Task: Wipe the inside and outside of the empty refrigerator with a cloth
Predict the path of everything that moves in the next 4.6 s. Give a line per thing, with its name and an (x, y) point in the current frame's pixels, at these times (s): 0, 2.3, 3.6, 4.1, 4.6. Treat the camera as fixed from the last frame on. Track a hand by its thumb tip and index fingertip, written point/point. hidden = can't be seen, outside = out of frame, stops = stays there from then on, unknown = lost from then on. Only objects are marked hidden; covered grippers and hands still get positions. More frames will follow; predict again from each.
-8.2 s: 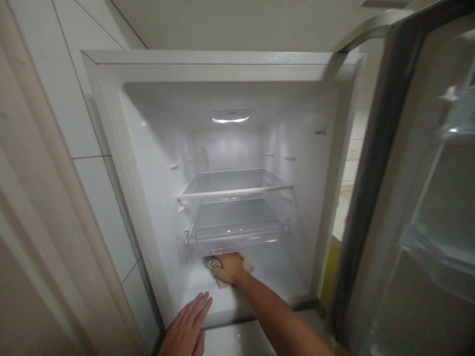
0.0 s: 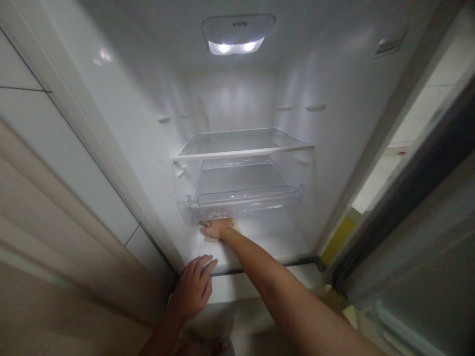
patterned cleaning cloth: (217, 229) (221, 226) outside outside hidden
clear plastic fridge drawer: (243, 191) (243, 191) (244, 223) (252, 310) (246, 294)
left hand: (207, 277)/(217, 261) (203, 277)/(216, 261) (265, 278)/(254, 255) outside outside
right hand: (203, 227)/(206, 219) (204, 227)/(207, 220) outside unknown

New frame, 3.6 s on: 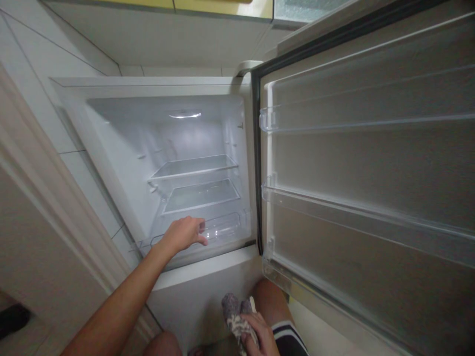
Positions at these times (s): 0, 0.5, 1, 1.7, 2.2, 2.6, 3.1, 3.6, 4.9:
patterned cleaning cloth: (239, 318) (236, 307) (231, 287) (179, 254) (225, 270) (208, 235) (186, 275) (218, 245) (220, 249)
clear plastic fridge drawer: (199, 220) (200, 271) (202, 271) (198, 286) (202, 281) (202, 281) (200, 272) stops
left hand: (205, 245)/(200, 234) (203, 333)/(200, 312) (210, 311)/(211, 299) (211, 319)/(217, 314) (206, 326)/(208, 311) (207, 324)/(207, 310) (202, 315)/(201, 302) (199, 315)/(195, 305) (204, 315)/(200, 304)

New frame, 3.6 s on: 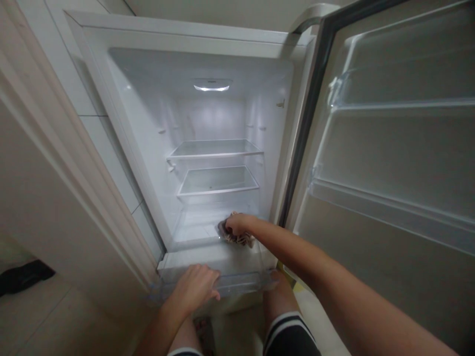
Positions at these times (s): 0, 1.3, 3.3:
patterned cleaning cloth: (235, 231) (236, 235) (230, 250)
left hand: (217, 298)/(213, 287) (222, 299)/(218, 287) (221, 277)/(216, 279)
right hand: (236, 234)/(231, 235) (237, 235)/(229, 231) (231, 253)/(228, 251)

